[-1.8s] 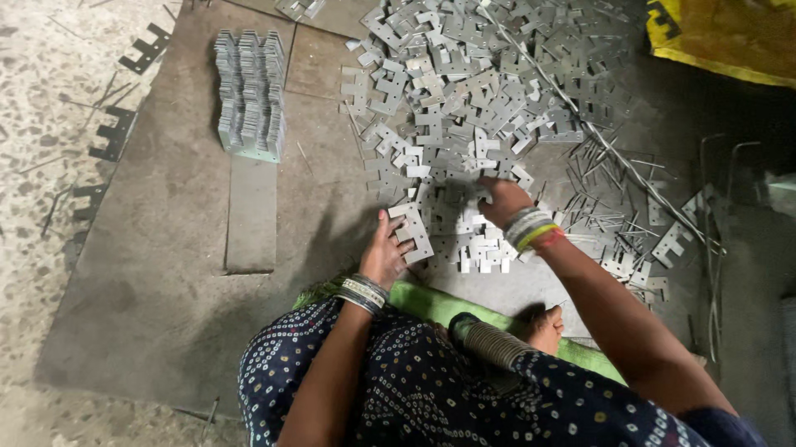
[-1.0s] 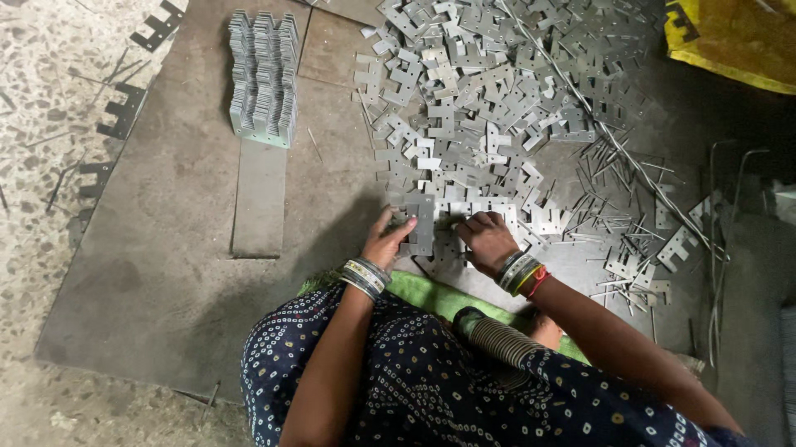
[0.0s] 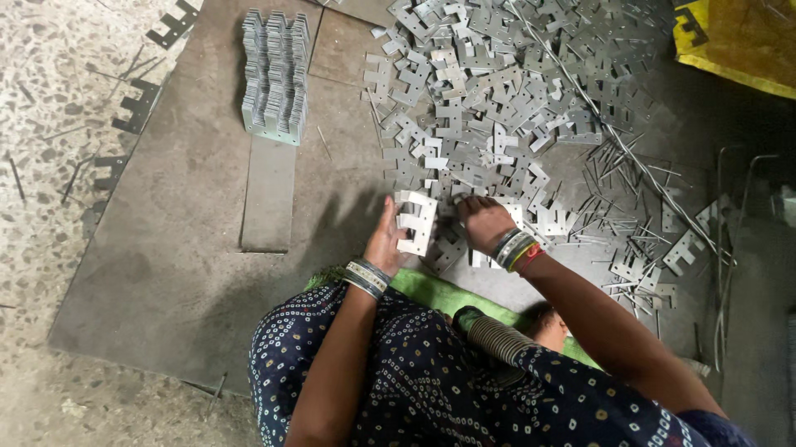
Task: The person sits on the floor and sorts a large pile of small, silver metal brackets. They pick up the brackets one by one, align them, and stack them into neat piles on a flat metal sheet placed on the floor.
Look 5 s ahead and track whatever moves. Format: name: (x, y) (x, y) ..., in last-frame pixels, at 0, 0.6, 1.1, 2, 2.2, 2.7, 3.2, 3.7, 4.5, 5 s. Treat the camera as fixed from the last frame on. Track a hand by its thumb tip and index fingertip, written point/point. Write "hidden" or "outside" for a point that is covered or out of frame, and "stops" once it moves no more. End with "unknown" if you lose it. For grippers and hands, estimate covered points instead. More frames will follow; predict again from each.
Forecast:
hand-sized stack of silver E-shaped brackets: (414, 222) (414, 221) (408, 224) (410, 230) (411, 233) (396, 225) (401, 230) (415, 234) (445, 246) (447, 248)
silver E-shaped bracket: hidden hidden hidden hidden (453, 257) (446, 255) (453, 213) hidden hidden hidden
silver E-shaped bracket: (553, 220) (553, 220) (553, 220) (553, 220) (553, 220) (553, 220) (553, 220) (556, 220) (468, 227) hidden
left hand: (386, 199)/(411, 204) (384, 200)/(418, 200) (378, 198)/(410, 201) (384, 193)/(415, 207) (382, 193)/(423, 205) (356, 192)/(397, 195) (372, 196)/(403, 200) (378, 199)/(425, 205) (418, 203)/(453, 213) (437, 219)/(448, 216)
right hand: (467, 223)/(470, 206) (469, 214)/(462, 193) (458, 202)/(466, 188) (476, 229)/(467, 216) (473, 259)/(462, 253) (475, 254)/(462, 247) (477, 213)/(470, 197) (566, 209)/(569, 193) (533, 223)/(530, 210) (551, 229)/(547, 216)

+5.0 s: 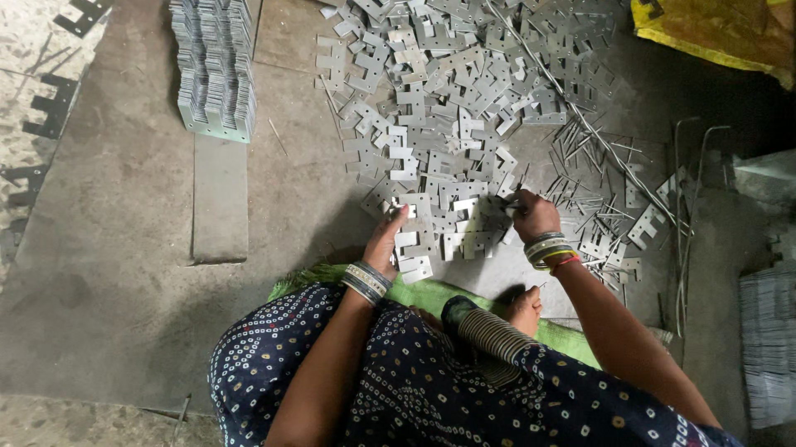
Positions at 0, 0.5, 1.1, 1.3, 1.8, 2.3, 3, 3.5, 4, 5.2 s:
silver E-shaped bracket: (495, 223) (434, 222) hidden hidden hidden hidden hidden hidden hidden hidden
left hand: (401, 210)/(413, 206) (416, 213)/(422, 211) (386, 195)/(423, 210) (382, 195)/(424, 210) (387, 201)/(421, 203) (391, 200)/(420, 202) (401, 196)/(428, 205) (412, 200)/(441, 213) (407, 205)/(420, 210) (416, 207)/(426, 211)
right hand: (517, 211)/(513, 198) (458, 210)/(452, 195) (467, 245)/(468, 223) (479, 253)/(475, 230) (479, 222)/(484, 203) (485, 215)/(488, 198) (510, 213)/(512, 201) (533, 195)/(539, 182) (539, 206)/(540, 187) (519, 227)/(515, 208)

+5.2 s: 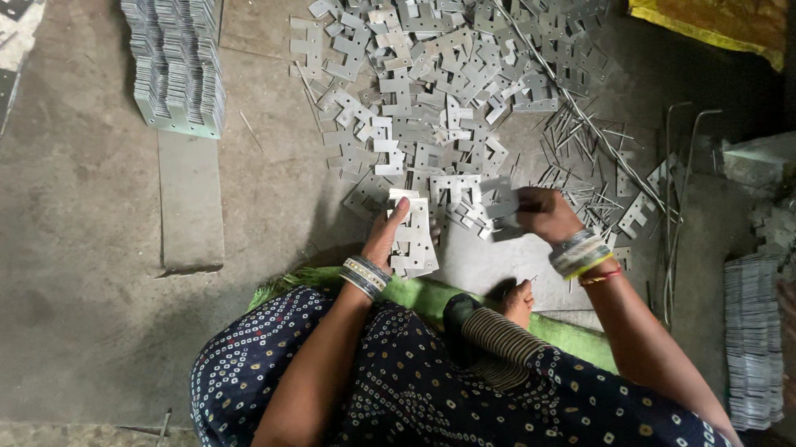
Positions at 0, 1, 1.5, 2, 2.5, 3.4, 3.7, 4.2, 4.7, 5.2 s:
silver E-shaped bracket: hidden hidden hidden hidden hidden (478, 200) (495, 198) hidden hidden hidden
left hand: (404, 201)/(415, 205) (394, 202)/(411, 208) (382, 197)/(413, 204) (387, 198)/(415, 207) (391, 204)/(409, 207) (386, 201)/(412, 204) (394, 206)/(409, 205) (390, 205)/(408, 205) (394, 204)/(413, 210) (379, 198)/(411, 207)
right hand: (509, 220)/(505, 200) (482, 203)/(482, 189) (487, 226)/(498, 201) (489, 213)/(495, 201) (530, 207)/(535, 192) (497, 205)/(494, 179) (513, 186)/(509, 170) (487, 200)/(485, 178) (497, 211)/(485, 190) (493, 223)/(490, 195)

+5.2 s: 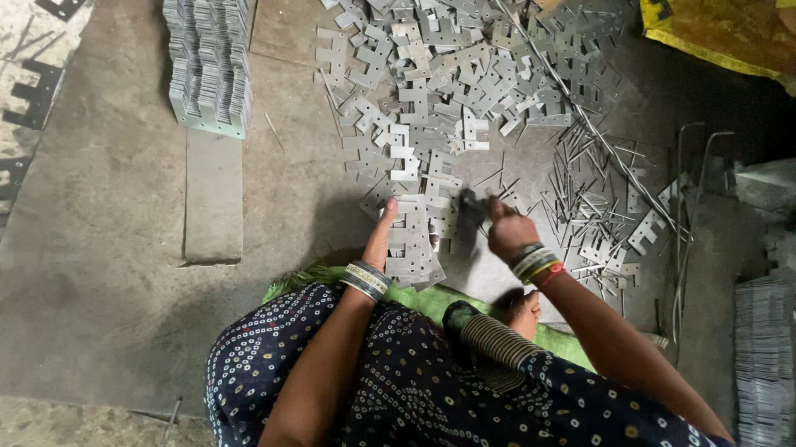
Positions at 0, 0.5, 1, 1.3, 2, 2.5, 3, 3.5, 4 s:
hand-sized stack of silver E-shaped brackets: (412, 242) (415, 241) (415, 240) (414, 235) (400, 239) (381, 239) (387, 234) (395, 236) (391, 239)
silver E-shaped bracket: (473, 209) (454, 203) hidden hidden hidden hidden hidden hidden hidden
silver E-shaped bracket: hidden (496, 231) (509, 218) (500, 202) hidden hidden hidden hidden hidden
silver E-shaped bracket: hidden hidden hidden hidden hidden (431, 187) (496, 184) (403, 224) hidden
left hand: (392, 200)/(423, 209) (400, 202)/(427, 215) (406, 211)/(423, 210) (403, 208)/(420, 210) (394, 217)/(404, 217) (366, 211)/(384, 211) (368, 209)/(389, 207) (374, 210)/(389, 206) (368, 206)/(389, 208)
right hand: (502, 230)/(500, 201) (496, 211)/(504, 190) (524, 215)/(515, 207) (512, 203)/(515, 198) (538, 217)/(540, 193) (423, 191)/(452, 166) (508, 197)/(505, 179) (474, 207)/(467, 188) (486, 206)/(487, 196)

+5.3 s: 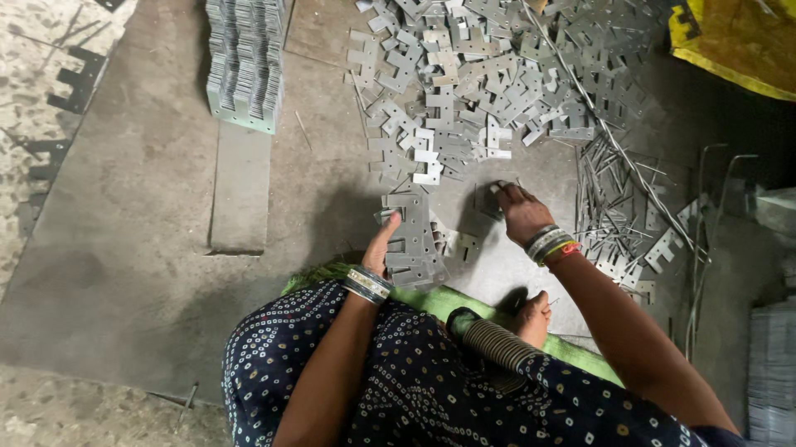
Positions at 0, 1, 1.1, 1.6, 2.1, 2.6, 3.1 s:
hand-sized stack of silver E-shaped brackets: (409, 241) (410, 247) (404, 238) (379, 235) (397, 233) stops
left hand: (393, 212)/(411, 214) (380, 212)/(409, 214) (376, 211)/(405, 213) (344, 210)/(380, 208) (378, 211)/(401, 211) stops
right hand: (510, 212)/(495, 186) (459, 216)/(430, 203) (460, 208)/(451, 181) (469, 227)/(470, 213) (488, 217)/(488, 207) (449, 228)/(468, 206) (463, 206)/(452, 189)

